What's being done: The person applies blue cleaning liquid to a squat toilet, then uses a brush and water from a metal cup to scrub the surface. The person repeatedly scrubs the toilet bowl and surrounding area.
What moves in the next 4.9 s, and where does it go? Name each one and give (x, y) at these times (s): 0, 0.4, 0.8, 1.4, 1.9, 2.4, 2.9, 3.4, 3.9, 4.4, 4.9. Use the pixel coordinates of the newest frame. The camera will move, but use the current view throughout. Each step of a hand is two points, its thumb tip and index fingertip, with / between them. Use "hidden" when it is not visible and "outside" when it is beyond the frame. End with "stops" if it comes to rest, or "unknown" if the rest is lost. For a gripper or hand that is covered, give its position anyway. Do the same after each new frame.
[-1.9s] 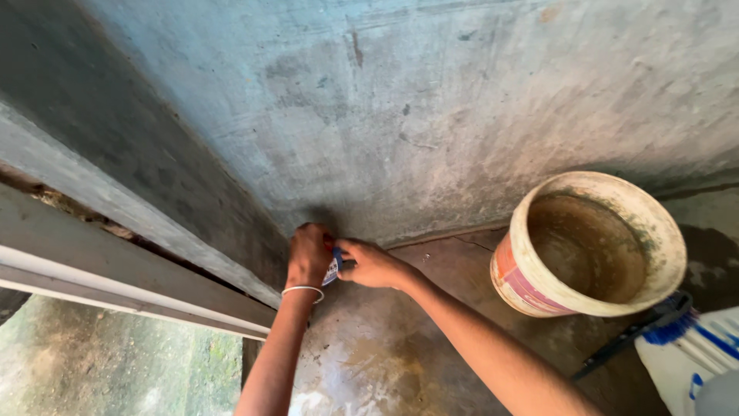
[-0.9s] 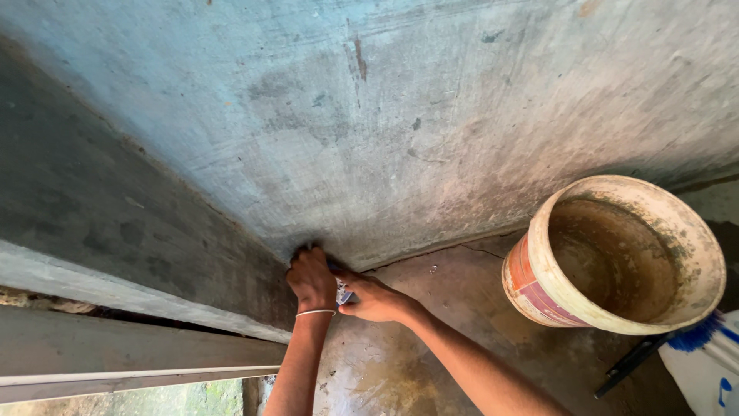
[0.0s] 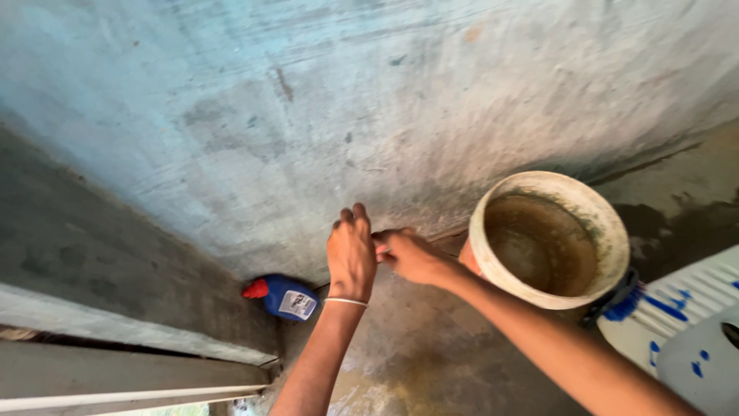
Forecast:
round metal cup: (640, 226) (640, 226) (640, 226) (640, 226) (640, 226) (640, 226) (640, 226) (640, 226) (655, 232) outside outside
left hand: (368, 244)/(359, 218) (503, 204)/(507, 199) (583, 218)/(587, 210) (651, 235)/(651, 235) (684, 245)/(684, 238) (709, 246)/(716, 239) (700, 232)/(700, 222) (653, 209)/(656, 208) (649, 212)/(653, 210) (648, 211)/(645, 197) (662, 159)/(651, 147)
right hand: (383, 255)/(374, 247) (514, 218)/(510, 208) (591, 232)/(587, 219) (671, 256)/(664, 238) (687, 264)/(685, 243) (727, 263)/(721, 243) (717, 259)/(708, 242) (615, 265)/(607, 263) (596, 256)/(597, 255) (676, 235)/(683, 231) (729, 203)/(728, 192)

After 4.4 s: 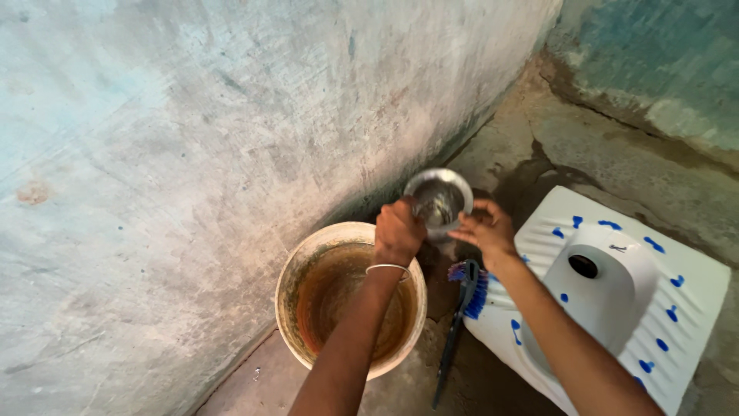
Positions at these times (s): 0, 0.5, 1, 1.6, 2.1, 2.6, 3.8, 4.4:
round metal cup: (439, 202) (404, 216) (319, 284) (331, 305) (325, 301) (361, 319) (395, 269) (466, 310)
toilet brush with blue bristles: (461, 312) (461, 312) (461, 312) (461, 312) (461, 312) (461, 312) (462, 304) (514, 288)
left hand: (423, 213)/(412, 203) (374, 184)/(363, 175) (309, 244)/(301, 236) (348, 269)/(348, 268) (368, 293)/(371, 267) (361, 295)/(367, 269) (364, 246)/(374, 229) (407, 245)/(414, 240)
right hand: (461, 216)/(466, 207) (446, 196)/(446, 182) (380, 241)/(377, 227) (397, 272)/(388, 254) (423, 259)/(411, 247) (463, 281)/(454, 273) (442, 354)/(451, 354) (529, 329)/(511, 321)

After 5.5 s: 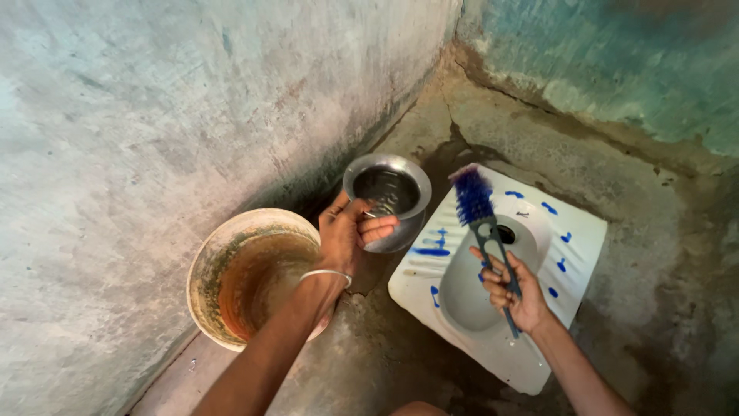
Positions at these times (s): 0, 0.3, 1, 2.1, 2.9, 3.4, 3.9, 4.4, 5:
round metal cup: (387, 199) (388, 177) (401, 212) (394, 236) (382, 236) (384, 244) (368, 246) (366, 255) (377, 244)
toilet brush with blue bristles: (485, 231) (478, 225) (455, 260) (433, 278) (447, 262) (500, 270) (481, 293) (488, 278) (496, 270)
left hand: (367, 203)/(372, 190) (370, 180)/(374, 170) (388, 224)/(394, 210) (389, 250)/(382, 226) (375, 248)/(370, 233) (376, 259)/(373, 247) (360, 264)/(354, 257) (359, 276)/(351, 270) (371, 261)/(365, 251)
right hand: (510, 251)/(474, 251) (500, 244)/(462, 243) (476, 278)/(448, 272) (451, 294)/(426, 292) (466, 278)/(450, 281) (498, 281)/(501, 285) (484, 312)/(492, 311) (484, 297)/(494, 287) (493, 291)/(498, 286)

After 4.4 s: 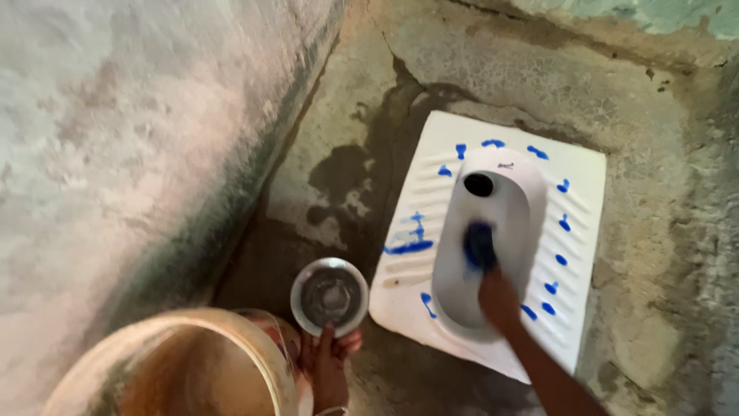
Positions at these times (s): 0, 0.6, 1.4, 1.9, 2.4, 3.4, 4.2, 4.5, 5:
round metal cup: (330, 297) (341, 286) (328, 253) stops
toilet brush with blue bristles: (485, 257) (494, 247) (486, 248) (485, 258) (483, 248) (483, 242) (479, 231) (483, 256) (496, 223)
left hand: (328, 325)/(316, 313) (339, 306)/(327, 289) (330, 271)/(315, 259) (431, 306)/(417, 279) (308, 272)/(291, 252) (502, 312)/(491, 286) (476, 275)/(470, 258) (443, 261)/(438, 244) (443, 260)/(438, 243)
right hand: (485, 283)/(494, 266) (495, 273)/(500, 266) (494, 283)/(496, 263) (494, 288)/(497, 277) (488, 283)/(494, 264) (482, 286)/(488, 278) (483, 265)/(488, 260) (493, 281)/(494, 279) (500, 255)/(503, 244)

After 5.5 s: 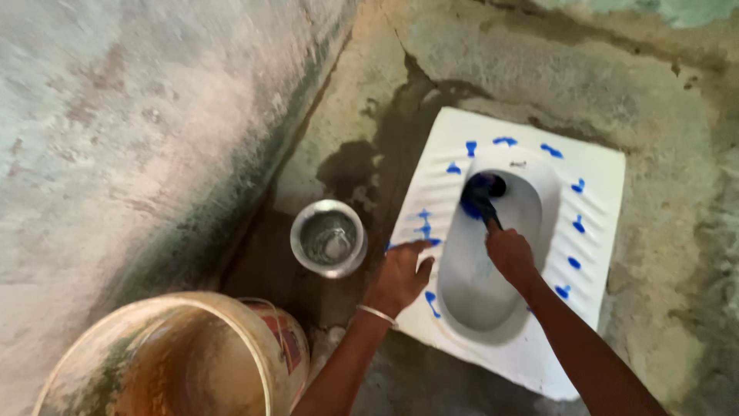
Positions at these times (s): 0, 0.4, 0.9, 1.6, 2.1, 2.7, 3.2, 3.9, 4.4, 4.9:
toilet brush with blue bristles: (486, 209) (492, 210) (500, 250) (467, 250) (466, 280) (491, 237) (501, 222) (466, 278) (478, 263) (495, 281)
left hand: (434, 259)/(434, 242) (432, 258)/(432, 242) (445, 265)/(442, 251) (450, 270)/(449, 254) (447, 268)/(443, 257) (436, 276)/(433, 261) (438, 277)/(435, 264) (443, 277)/(440, 265) (438, 281)/(435, 268) (438, 284)/(436, 273)
right hand: (503, 227)/(509, 230) (501, 232)/(505, 227) (505, 278)/(507, 274) (473, 279)/(478, 268) (468, 310)/(471, 285) (485, 287)/(488, 287) (496, 251)/(500, 239) (470, 323)/(472, 301) (478, 301)/(485, 279) (481, 321)/(482, 323)

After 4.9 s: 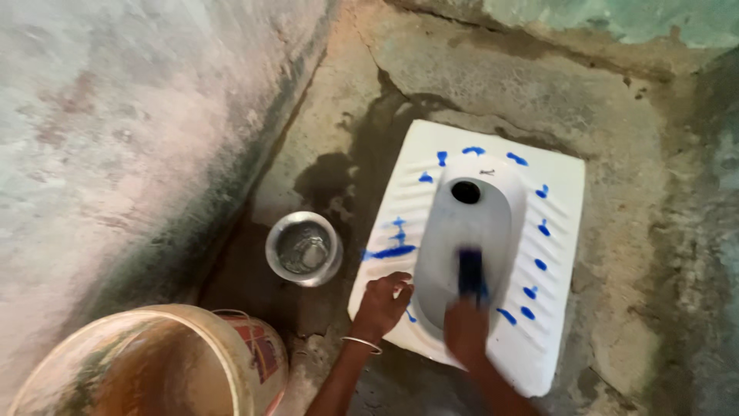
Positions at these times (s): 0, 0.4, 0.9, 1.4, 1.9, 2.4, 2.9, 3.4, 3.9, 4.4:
toilet brush with blue bristles: (471, 281) (475, 223) (469, 224) (463, 252) (472, 263) (468, 288) (449, 245) (453, 249) (444, 276) (484, 237)
left hand: (413, 285)/(411, 274) (410, 290)/(409, 278) (412, 290)/(410, 278) (419, 300)/(418, 289) (422, 308)/(421, 295) (408, 306)/(406, 293) (410, 300)/(410, 289) (410, 290)/(411, 280) (414, 299)/(415, 290) (435, 322)/(434, 308)
right hand: (458, 320)/(460, 321) (475, 258)/(479, 251) (470, 253)/(473, 245) (462, 285)/(467, 280) (474, 298)/(479, 294) (455, 328)/(458, 328) (464, 273)/(468, 260) (457, 302)/(463, 283) (462, 308)/(460, 300) (484, 266)/(486, 263)

